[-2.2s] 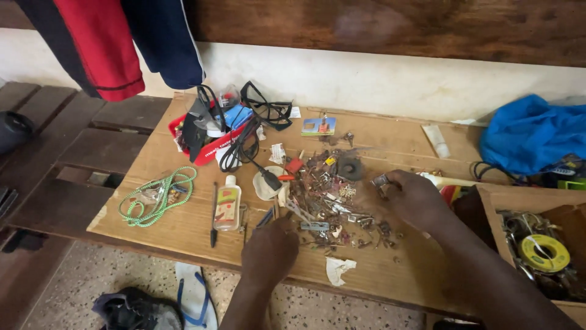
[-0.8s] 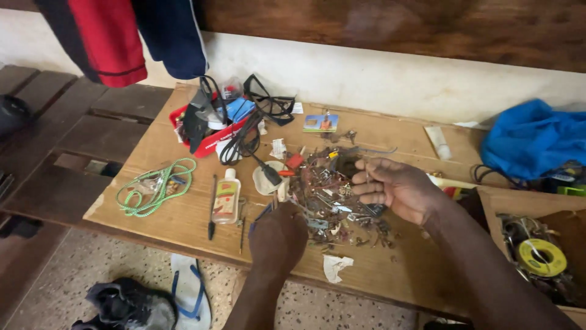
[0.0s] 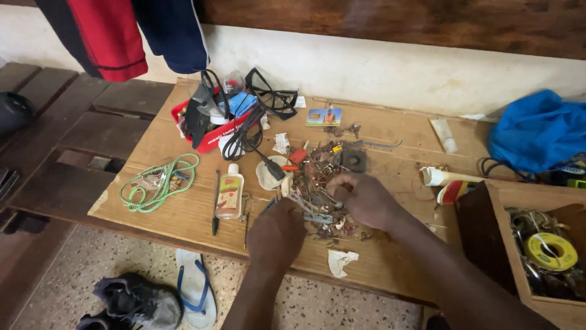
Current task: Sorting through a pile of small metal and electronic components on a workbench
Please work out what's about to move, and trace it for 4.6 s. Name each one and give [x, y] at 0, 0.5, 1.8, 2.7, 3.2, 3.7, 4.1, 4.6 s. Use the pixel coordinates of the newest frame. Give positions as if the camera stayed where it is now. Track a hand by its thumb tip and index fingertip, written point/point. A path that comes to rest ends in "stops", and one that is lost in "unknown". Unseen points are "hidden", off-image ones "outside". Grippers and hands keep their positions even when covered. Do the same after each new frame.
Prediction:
grey slotted metal bracket: [312, 214] [312, 214] [320, 220] [311, 214] [310, 215] [313, 220] [317, 220] [298, 201]
left hand: [297, 214]/[299, 213] [297, 213]/[299, 214] [303, 210]/[305, 211] [293, 213]/[297, 213] [292, 213]/[293, 216] [293, 211]/[298, 212] [298, 210]/[299, 208] [338, 231]/[333, 225]
right hand: [334, 191]/[330, 186] [337, 198]/[337, 191] [355, 210]/[355, 209] [328, 198]/[328, 197] [336, 196]/[343, 194] [388, 172]/[369, 171] [528, 214]/[528, 220] [408, 264]/[413, 252]

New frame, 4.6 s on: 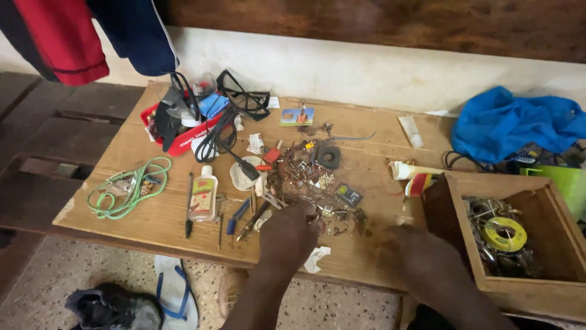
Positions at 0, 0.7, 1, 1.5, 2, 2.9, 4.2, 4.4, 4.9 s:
small black phone battery: [348, 194] [348, 194] [348, 194] [348, 194] [336, 186] hidden hidden [338, 198] [338, 198]
grey slotted metal bracket: [274, 201] [265, 202] [274, 208] [289, 217] [285, 212] stops
black square part with round centre: [328, 157] [328, 157] [328, 157] [328, 157] [328, 157] [312, 158] [319, 195] [320, 200] [320, 200]
thin blue-grey wire: [354, 138] [354, 138] [354, 138] [354, 138] [354, 138] [336, 132] [319, 187] [317, 194] hidden
pile of small rusty metal parts: [309, 186] [309, 186] [309, 186] [309, 186] [301, 186] [300, 194] [296, 209] stops
left hand: [314, 227]/[310, 222] [297, 218]/[296, 220] [289, 212]/[288, 211] [270, 216]/[272, 214] [278, 226]/[282, 220] [272, 224]/[271, 223] [276, 230]/[272, 228] [273, 231]/[270, 231] [277, 228]/[271, 221]
right hand: [381, 255]/[386, 244] [374, 253]/[384, 244] [366, 244]/[364, 242] [349, 230]/[348, 212] [323, 223]/[313, 208] [310, 185]/[311, 159] [300, 183]/[294, 188] [312, 153]/[306, 153] [282, 138]/[286, 141]

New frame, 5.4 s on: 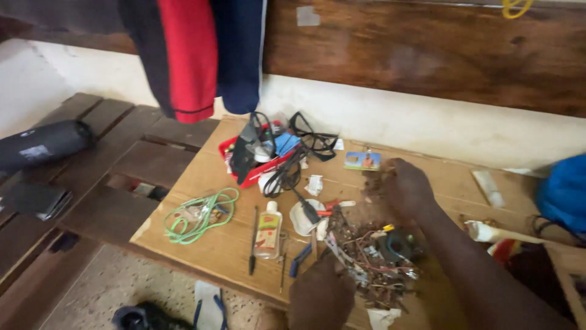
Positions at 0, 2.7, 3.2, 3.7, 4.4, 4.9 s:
open wooden box: [557, 289] [557, 289] [557, 289] outside outside outside
paper tag, red-yellow with white back: [504, 249] [504, 249] [504, 249] [504, 249] [504, 249] [521, 254]
left hand: [344, 277]/[339, 276] outside unknown
right hand: [389, 178]/[387, 169] outside outside outside outside outside

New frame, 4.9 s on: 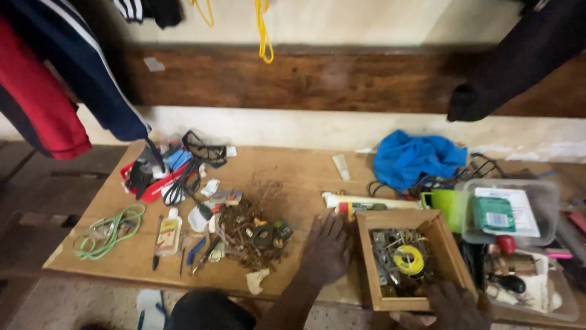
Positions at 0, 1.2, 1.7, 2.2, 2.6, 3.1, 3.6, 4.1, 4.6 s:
paper tag, red-yellow with white back: [344, 210] [282, 178] [277, 195] [271, 197] stops
left hand: [350, 249]/[346, 227] [279, 192]/[272, 183] [281, 226]/[284, 205] [354, 282]/[350, 253] [352, 274]/[347, 244] [276, 227]/[275, 224] [284, 222]/[280, 222] [289, 217]/[295, 213] [291, 216]/[296, 213]

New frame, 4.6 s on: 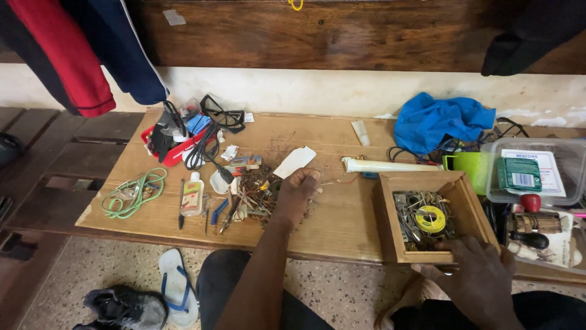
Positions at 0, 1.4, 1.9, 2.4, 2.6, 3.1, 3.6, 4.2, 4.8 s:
black square part with round centre: [283, 188] [283, 188] [283, 188] hidden hidden hidden [278, 168] [283, 167] [283, 167]
pile of small rusty metal parts: [266, 193] [266, 193] [266, 190] [268, 195] [268, 195] [268, 195] [276, 190] stops
left hand: [316, 178]/[320, 176] [284, 215]/[282, 208] [301, 221]/[302, 207] [284, 186]/[291, 173] [373, 222]/[372, 214] [317, 196]/[325, 179] [267, 198]/[270, 178] [267, 198]/[277, 187] [252, 176]/[249, 174]
right hand: [419, 274]/[442, 249] [425, 274]/[455, 250] [424, 272]/[460, 253] [427, 274]/[454, 251] [430, 271]/[462, 250] [429, 270]/[458, 244] stops

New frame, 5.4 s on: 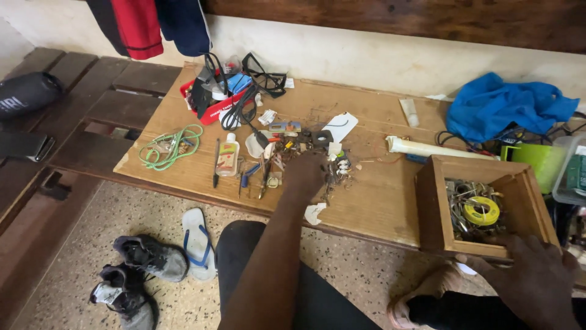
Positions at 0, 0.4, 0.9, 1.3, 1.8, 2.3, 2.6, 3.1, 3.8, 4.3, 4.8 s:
left hand: [322, 170]/[323, 167] [304, 158]/[304, 142] [321, 171]/[325, 164] [314, 162]/[315, 163] [287, 152]/[291, 135] [321, 170]/[318, 174] [325, 157]/[325, 155] [328, 172]/[328, 165] [338, 166]/[334, 145] [494, 238]/[505, 223] [450, 210]/[452, 194]

